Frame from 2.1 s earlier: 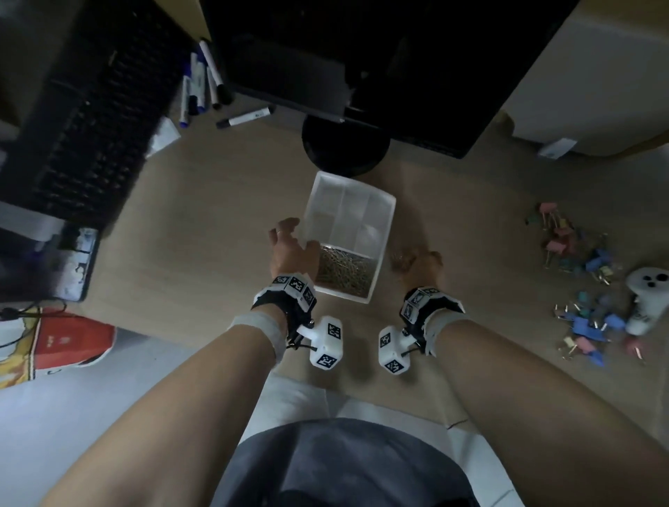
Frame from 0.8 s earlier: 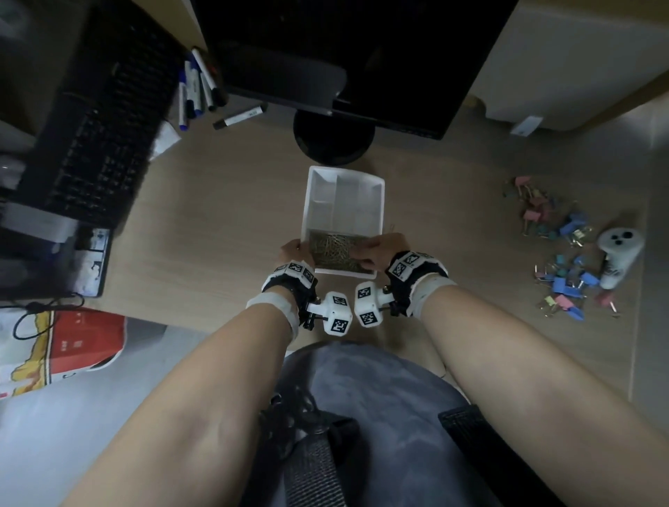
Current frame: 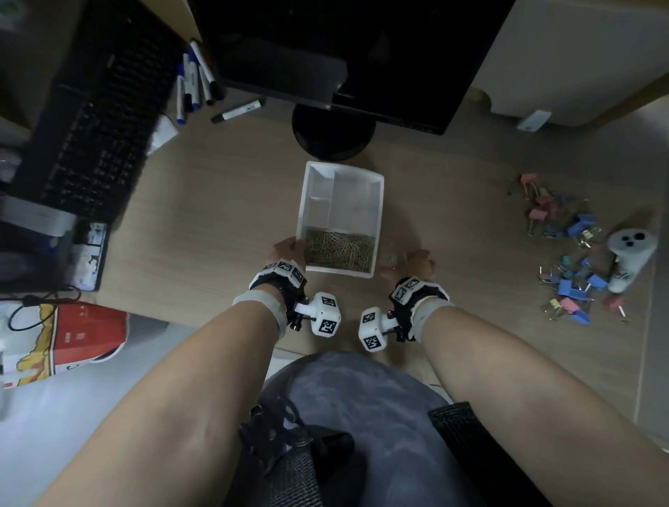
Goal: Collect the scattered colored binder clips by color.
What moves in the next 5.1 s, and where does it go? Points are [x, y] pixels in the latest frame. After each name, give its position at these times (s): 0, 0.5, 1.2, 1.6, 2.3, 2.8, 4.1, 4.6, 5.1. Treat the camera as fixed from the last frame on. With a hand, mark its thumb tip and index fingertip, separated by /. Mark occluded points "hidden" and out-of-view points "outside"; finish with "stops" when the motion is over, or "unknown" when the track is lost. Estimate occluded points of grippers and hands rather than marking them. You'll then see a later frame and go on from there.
left hand: [302, 241]/[307, 248] [303, 242]/[308, 251] [303, 241]/[303, 244] [289, 233]/[294, 244] [267, 222]/[268, 236] [270, 226]/[275, 239] [262, 224]/[264, 229] [262, 224]/[263, 227] [268, 233]/[269, 236]
right hand: [378, 274]/[418, 258] [380, 258]/[389, 269] [351, 252]/[359, 243] [374, 264]/[413, 266] [377, 254]/[380, 255] [369, 238]/[372, 241] [356, 230]/[363, 224] [368, 236]/[369, 236] [314, 231]/[318, 233]

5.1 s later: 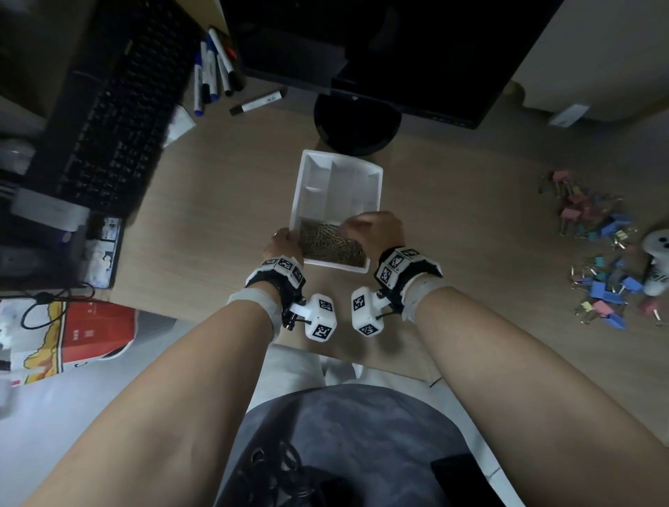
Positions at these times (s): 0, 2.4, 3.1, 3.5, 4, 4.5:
white compartment storage box: [336, 210] [336, 210] [382, 217] [436, 225] stops
left hand: [291, 229]/[290, 232] [276, 216]/[276, 232] [344, 243]/[342, 238] [397, 245]/[388, 241] [518, 253]/[515, 238] [554, 302]/[543, 300]
right hand: [341, 228]/[344, 230] [376, 223]/[388, 224] [430, 257]/[423, 264] [498, 290]/[491, 297] [609, 312]/[619, 302] [617, 315]/[623, 311]

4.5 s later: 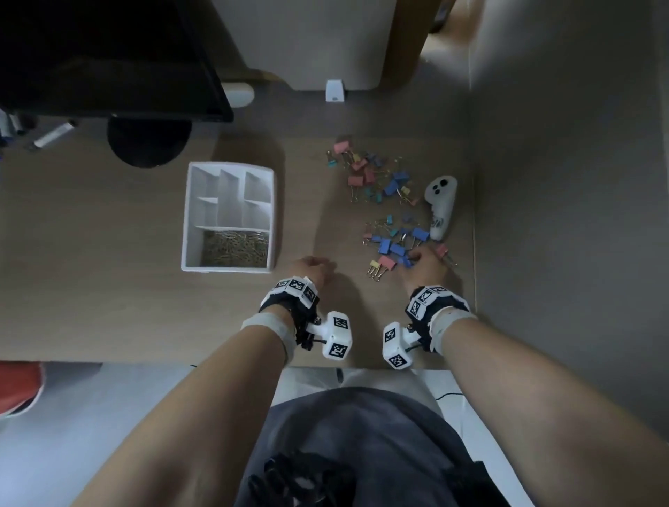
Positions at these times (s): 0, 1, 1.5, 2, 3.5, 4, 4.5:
blue binder clip: [403, 259] [326, 265] [314, 266] [307, 270] [313, 257] [315, 252] hidden
blue binder clip: [385, 246] [385, 246] [385, 246] [385, 246] [371, 240] [383, 240] [342, 234]
pink binder clip: [387, 262] [387, 262] [348, 278] [354, 258] hidden hidden hidden
left hand: [340, 266]/[335, 266] [332, 253]/[339, 256] [317, 249]/[322, 251] [311, 256]/[316, 255] [317, 218]/[322, 243] [320, 222]/[327, 241] [340, 221]/[346, 233]
right hand: [401, 266]/[405, 261] [398, 264]/[396, 255] [342, 279]/[357, 269] [360, 261]/[368, 257] [360, 252]/[363, 228] [381, 249]/[388, 234] [351, 226]/[353, 234]

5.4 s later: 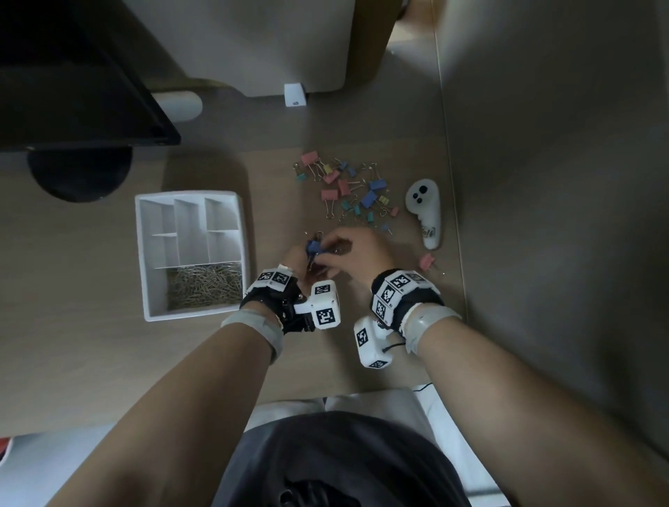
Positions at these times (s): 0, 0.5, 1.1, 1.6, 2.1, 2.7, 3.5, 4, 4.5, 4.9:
blue binder clip: [369, 199] [367, 200] [309, 217] hidden hidden hidden hidden hidden hidden hidden
blue binder clip: [377, 185] [377, 185] [377, 185] [372, 188] [288, 212] hidden hidden hidden hidden hidden
bunch of blue and pink binder clips: hidden [304, 228] [302, 226] [297, 219] [293, 228] [271, 225] [269, 231] [275, 238] [287, 240] [286, 233]
pink binder clip: [329, 194] [329, 194] [329, 194] [329, 194] [326, 197] [322, 199] [324, 205] [307, 208] [309, 213] [286, 219]
left hand: [314, 241]/[327, 248] [302, 210]/[310, 219] [298, 198]/[319, 205] [298, 200]/[299, 215] [284, 187]/[315, 204] [262, 185]/[277, 215] [260, 193]/[275, 222] [262, 204]/[277, 221] [283, 207]/[290, 219] [272, 193]/[305, 216]
right hand: [316, 258]/[322, 249] [361, 209]/[373, 194] [299, 228]/[303, 212] [366, 193]/[371, 183] [289, 216]/[295, 214] [323, 210]/[327, 190] [322, 210]/[321, 204] [304, 212]/[309, 204] [307, 213]/[313, 208] [287, 209]/[298, 194]

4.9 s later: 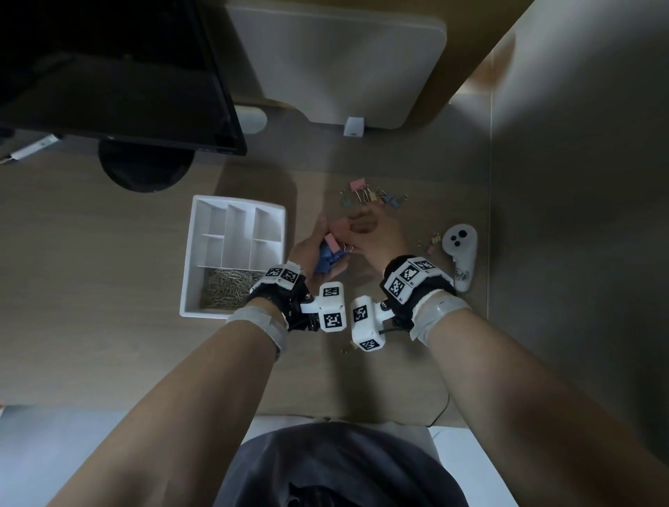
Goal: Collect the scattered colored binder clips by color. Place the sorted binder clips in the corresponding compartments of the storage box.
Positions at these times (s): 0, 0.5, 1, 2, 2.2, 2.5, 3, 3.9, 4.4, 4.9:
bunch of blue and pink binder clips: [329, 254] [320, 244] [308, 243] [296, 231] [298, 232] [297, 239] [294, 242] [240, 252] [242, 232] [241, 238]
pink binder clip: [358, 184] [358, 184] [358, 184] [361, 186] [363, 185] [356, 184] [354, 188] [243, 227] hidden hidden
left hand: [325, 216]/[348, 241] [328, 213]/[332, 227] [312, 212]/[312, 223] [298, 199]/[293, 210] [302, 201]/[292, 208] [301, 207]/[297, 214] [297, 211]/[286, 226] [226, 226]/[236, 250] [230, 254]/[239, 253] [204, 259]/[205, 253]
right hand: [337, 233]/[348, 220] [349, 206]/[346, 205] [369, 209]/[383, 210] [351, 185]/[364, 190] [353, 183]/[370, 188] [352, 186]/[367, 182] [355, 185]/[364, 184] [238, 225]/[246, 217] [274, 235]/[265, 231] [260, 256]/[273, 254]

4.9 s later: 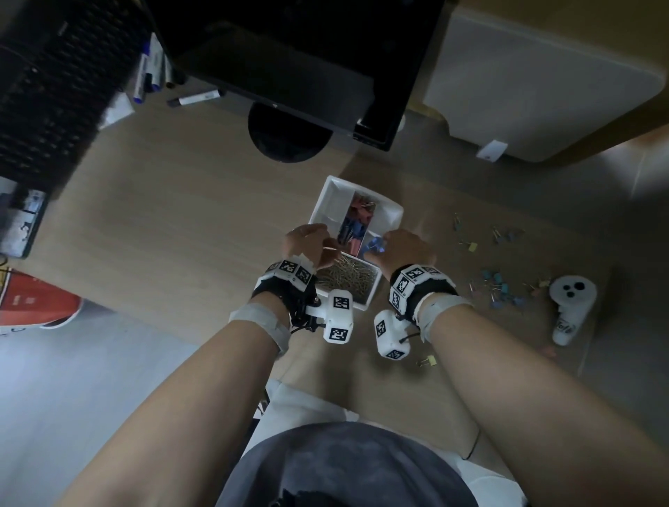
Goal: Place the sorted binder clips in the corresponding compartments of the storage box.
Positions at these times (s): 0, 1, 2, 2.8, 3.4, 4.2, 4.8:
left hand: [327, 236]/[327, 231] [317, 237]/[312, 233] [317, 236]/[310, 233] stops
right hand: [370, 248]/[380, 250] [371, 246]/[381, 252] [348, 215]/[363, 225] [388, 232]/[388, 220] [383, 225]/[402, 225] [372, 220]/[387, 236] [361, 247]/[364, 251]

